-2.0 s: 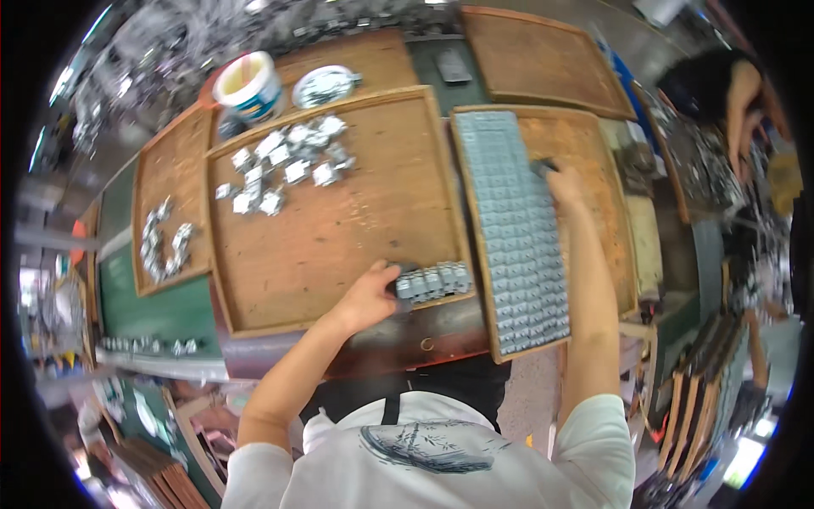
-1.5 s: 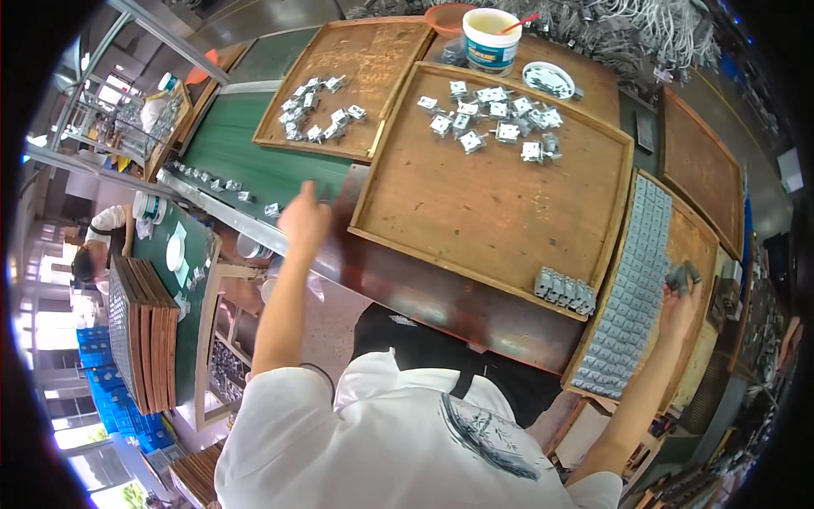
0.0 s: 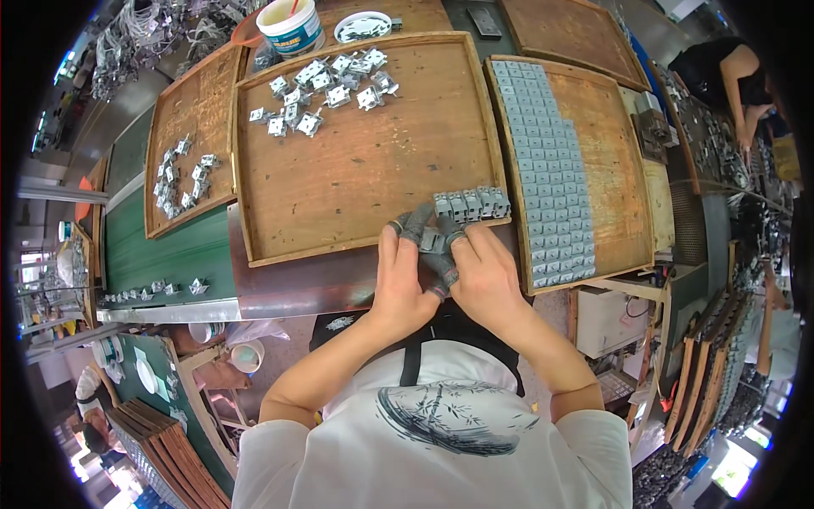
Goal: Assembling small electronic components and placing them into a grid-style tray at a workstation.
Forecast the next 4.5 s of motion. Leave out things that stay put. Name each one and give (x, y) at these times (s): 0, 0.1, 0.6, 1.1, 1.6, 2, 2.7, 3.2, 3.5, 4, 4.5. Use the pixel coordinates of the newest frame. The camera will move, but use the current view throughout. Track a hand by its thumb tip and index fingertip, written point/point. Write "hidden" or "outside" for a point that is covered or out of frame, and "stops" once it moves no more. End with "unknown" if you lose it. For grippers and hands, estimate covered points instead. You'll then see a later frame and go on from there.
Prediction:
metal switch mechanism: (427, 239) (430, 240) (432, 208) (439, 211) (430, 209) (430, 209) (430, 209) (430, 209) hidden hidden hidden
gray switch housing: (436, 242) (443, 246) (440, 212) (438, 210) (430, 208) stops
metal switch mechanism: hidden hidden hidden hidden (204, 287) (234, 258) (412, 255) (443, 258) (435, 212) (415, 209) (419, 204)
gray switch housing: hidden hidden hidden hidden (559, 150) (468, 212) (432, 251) (447, 261) (429, 227) (414, 214) (416, 210)
left hand: (432, 269)/(428, 217) (440, 266)/(427, 212) (435, 228)/(432, 197) (431, 228)/(440, 200) (202, 283)/(193, 289) (263, 252)/(258, 231) (424, 281)/(424, 233) (450, 290)/(448, 231) (416, 245)/(424, 205) (394, 235)/(412, 206) (328, 153)/(318, 138)
right hand: (454, 260)/(454, 246) (448, 262)/(455, 238) (509, 187)/(510, 181) (585, 133)/(582, 133) (566, 142)/(565, 127) (475, 205)/(477, 180) (446, 260)/(450, 245) (436, 285)/(446, 258) (492, 206)/(498, 194) (570, 135)/(570, 137) (579, 144)/(575, 131)

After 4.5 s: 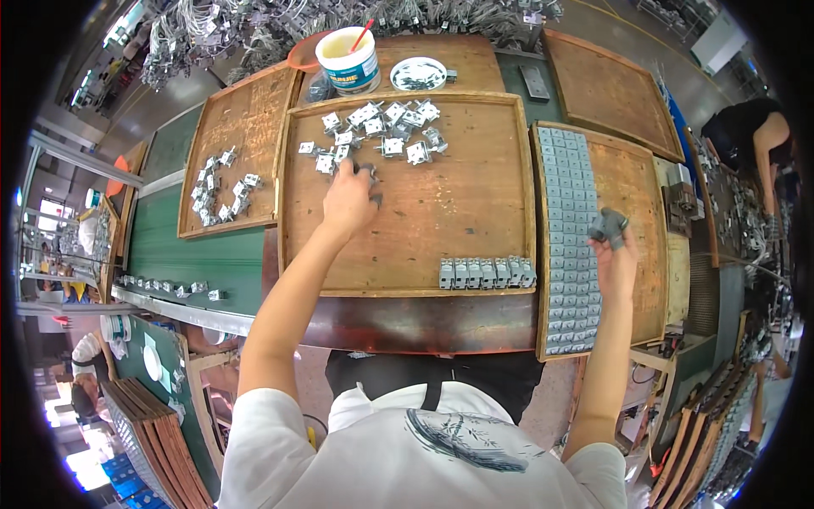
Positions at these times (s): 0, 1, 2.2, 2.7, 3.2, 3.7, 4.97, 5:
metal switch mechanism: (356, 169) (443, 292) (489, 313) (432, 273) stops
gray switch housing: (599, 230) (483, 306) (494, 316) (432, 273) stops
metal switch mechanism: hidden hidden hidden hidden hidden (293, 263) (468, 323) (467, 324)
gray switch housing: hidden hidden hidden hidden (617, 238) (537, 271) (475, 327) (473, 327)
left hand: (374, 198)/(366, 180) (436, 300)/(440, 271) (477, 336)/(491, 299) (417, 284)/(436, 263) (253, 275)/(243, 265) (288, 277)/(286, 257) (471, 350)/(479, 308) (469, 351)/(476, 311)
right hand: (610, 224)/(608, 210) (475, 317)/(495, 300) (492, 331)/(499, 315) (605, 218)/(606, 216) (627, 226)/(625, 220) (541, 268)/(547, 248) (461, 345)/(475, 326) (461, 346)/(475, 328)

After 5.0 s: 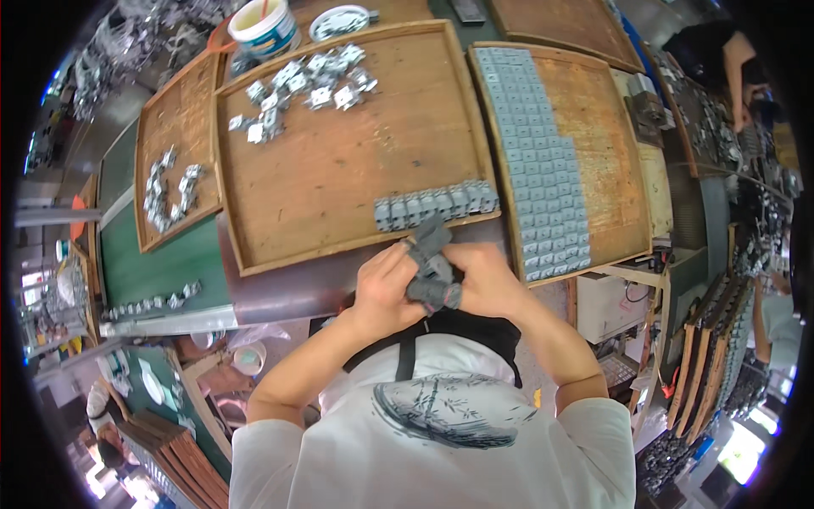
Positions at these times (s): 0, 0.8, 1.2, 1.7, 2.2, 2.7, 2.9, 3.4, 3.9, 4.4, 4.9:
metal switch mechanism: (430, 263) (369, 219) (369, 219) (369, 219) (369, 219) (369, 219) (369, 219) hidden hidden hidden hidden
gray switch housing: (438, 266) (369, 218) stops
metal switch mechanism: (320, 97) (320, 97) (318, 99) (344, 142) (401, 189) (405, 176) (400, 154) (401, 199) (394, 247) (419, 248) (426, 239)
gray switch housing: hidden (566, 146) (575, 160) (478, 192) (511, 208) (508, 219) (495, 219) (471, 216) (432, 251) (442, 251) (434, 245)
left hand: (437, 293)/(433, 247) (352, 181)/(352, 154) (319, 127)/(316, 106) (318, 165)/(330, 153) (376, 182)/(392, 158) (389, 179)/(397, 167) (390, 151)/(402, 145) (394, 200)/(402, 179) (392, 262)/(388, 216) (415, 268)/(423, 233) (439, 266)/(428, 200)
right hand: (427, 288)/(439, 266) (562, 140)/(568, 141) (587, 153)/(584, 146) (472, 208)/(476, 180) (499, 229)/(510, 192) (499, 239)/(510, 202) (489, 239)/(498, 202) (461, 236)/(465, 205) (440, 272)/(447, 246) (463, 268)/(453, 246) (436, 265)/(447, 235)

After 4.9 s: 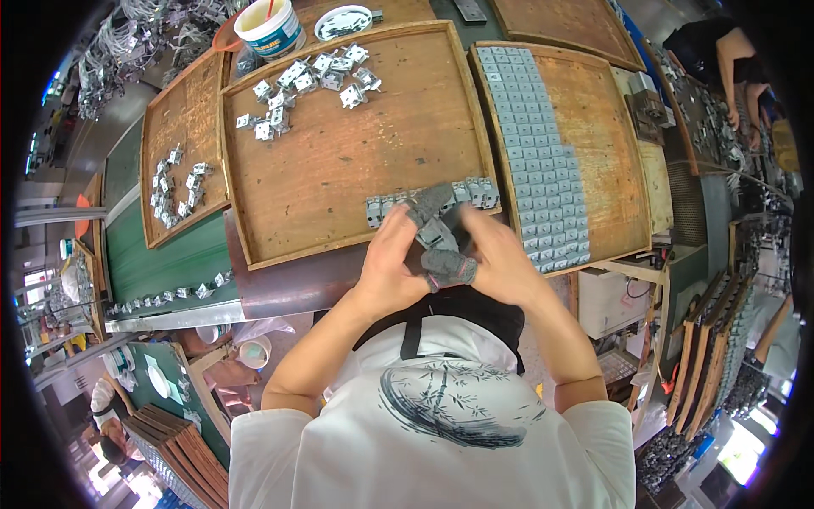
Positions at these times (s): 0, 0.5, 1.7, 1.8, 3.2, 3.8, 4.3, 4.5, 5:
metal switch mechanism: (431, 233) (410, 231) hidden hidden (361, 217) (361, 217) hidden hidden hidden
gray switch housing: (439, 238) (428, 228) hidden hidden (362, 217) stops
metal switch mechanism: hidden hidden (221, 266) (232, 251) (421, 237) (437, 247) (350, 218) stops
gray switch housing: hidden hidden (513, 185) (484, 191) (431, 240) (442, 251) (350, 218) stops
gray switch housing: hidden hidden hidden hidden hidden hidden hidden (589, 162) (542, 179)
left hand: (444, 259)/(433, 195) (418, 245)/(425, 203) (227, 264)/(214, 253) (242, 255)/(231, 239) (427, 277)/(426, 225) (441, 277)/(443, 226) (339, 232)/(352, 204) (347, 234)/(354, 201) (234, 276)/(221, 269)
right hand: (441, 257)/(452, 229) (481, 219)/(481, 205) (513, 174)/(514, 159) (489, 185)/(493, 161) (443, 258)/(446, 244) (440, 268)/(448, 242) (580, 160)/(579, 155) (585, 154)/(582, 152) (543, 174)/(543, 157)

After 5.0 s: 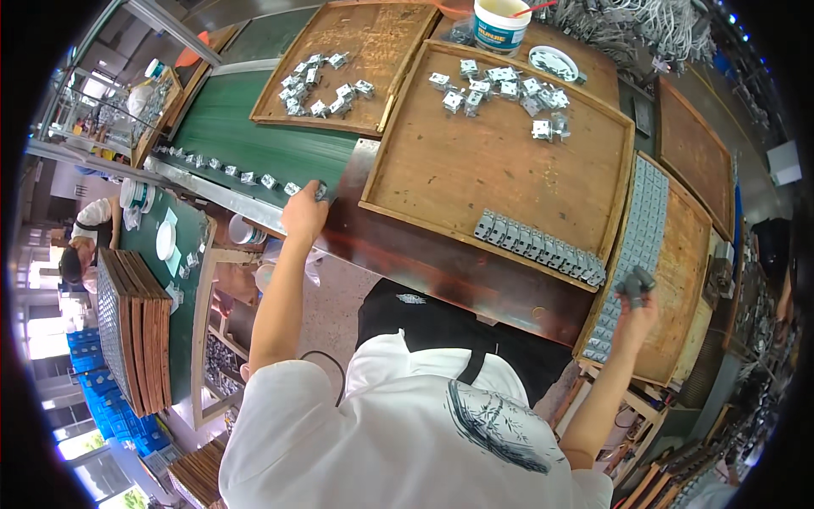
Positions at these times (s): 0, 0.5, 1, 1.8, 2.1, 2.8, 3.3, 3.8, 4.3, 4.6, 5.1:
metal switch mechanism: (319, 192) (480, 224) (530, 280) (543, 298) (476, 217) stops
gray switch housing: (630, 285) (545, 289) (543, 290) (548, 303) (478, 224) (473, 220) stops
metal switch mechanism: hidden hidden hidden hidden hidden (312, 200) (344, 185) (537, 272) (557, 279) (557, 275) (567, 297)
gray switch housing: hidden hidden hidden hidden hidden (666, 305) (610, 279) (558, 287) (569, 287) (567, 281) (576, 301)
left hand: (321, 201)/(311, 186) (474, 235)/(482, 202) (522, 295)/(536, 267) (535, 322)/(566, 279) (481, 232)/(490, 197) (393, 196)/(400, 175) (341, 190)/(347, 173) (515, 283)/(530, 259) (530, 292)/(555, 267) (525, 304)/(556, 249) (539, 324)/(573, 280)
right hand: (634, 281)/(639, 269) (535, 299)/(550, 282) (541, 308)/(556, 294) (533, 315)/(549, 303) (645, 292)/(651, 288) (671, 298)/(671, 296) (613, 276)/(621, 261) (543, 303)/(557, 284) (555, 302)/(568, 279) (543, 299)/(559, 282) (536, 317)/(551, 304)

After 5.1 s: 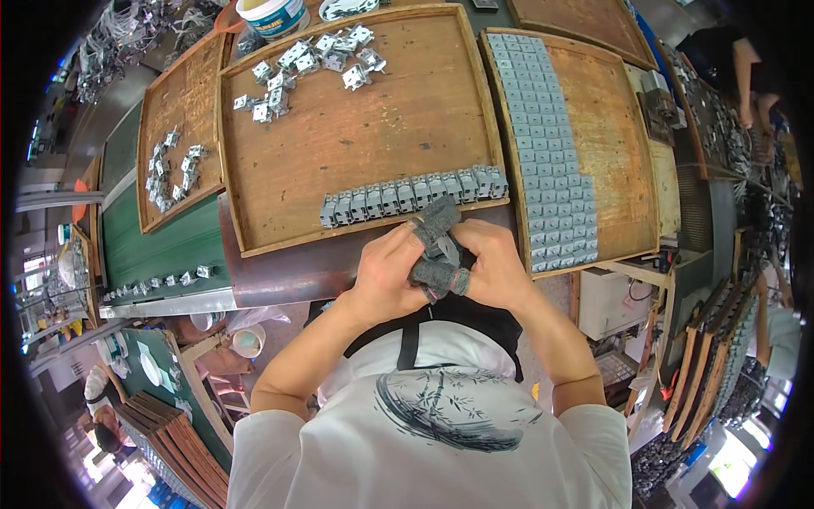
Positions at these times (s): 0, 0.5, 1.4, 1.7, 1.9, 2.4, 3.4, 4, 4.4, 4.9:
metal switch mechanism: (436, 247) (276, 217) (313, 217) (313, 217) (313, 217) (313, 217) hidden hidden hidden hidden
gray switch housing: (443, 249) (280, 222) (314, 217) (314, 217) (314, 217) (314, 217) (314, 217) (314, 217) (314, 217) hidden
metal switch mechanism: hidden hidden (221, 261) (278, 240) (348, 253) (397, 248) (310, 214) (299, 221) stops
gray switch housing: hidden (584, 178) (519, 189) (423, 236) (392, 256) (420, 248) (316, 221) (299, 221) stops
metal switch mechanism: hidden hidden hidden hidden hidden hidden hidden (204, 276) (212, 270) (316, 267)
gray switch housing: hidden hidden hidden hidden hidden hidden hidden (602, 187) (548, 188) (391, 268)
left hand: (444, 278)/(446, 218) (276, 224)/(278, 196) (218, 261)/(213, 262) (277, 249)/(273, 220) (348, 272)/(343, 233) (394, 266)/(401, 232) (324, 226)/(316, 184) (286, 225)/(285, 197) (219, 267)/(210, 262) (332, 277)/(322, 239)
right hand: (432, 275)/(447, 250) (586, 175)/(592, 170) (520, 191)/(519, 170) (425, 251)/(421, 222) (397, 268)/(405, 244) (435, 264)/(440, 248) (566, 182)/(574, 173) (605, 178)/(609, 177) (553, 181)/(554, 163) (391, 282)/(393, 258)

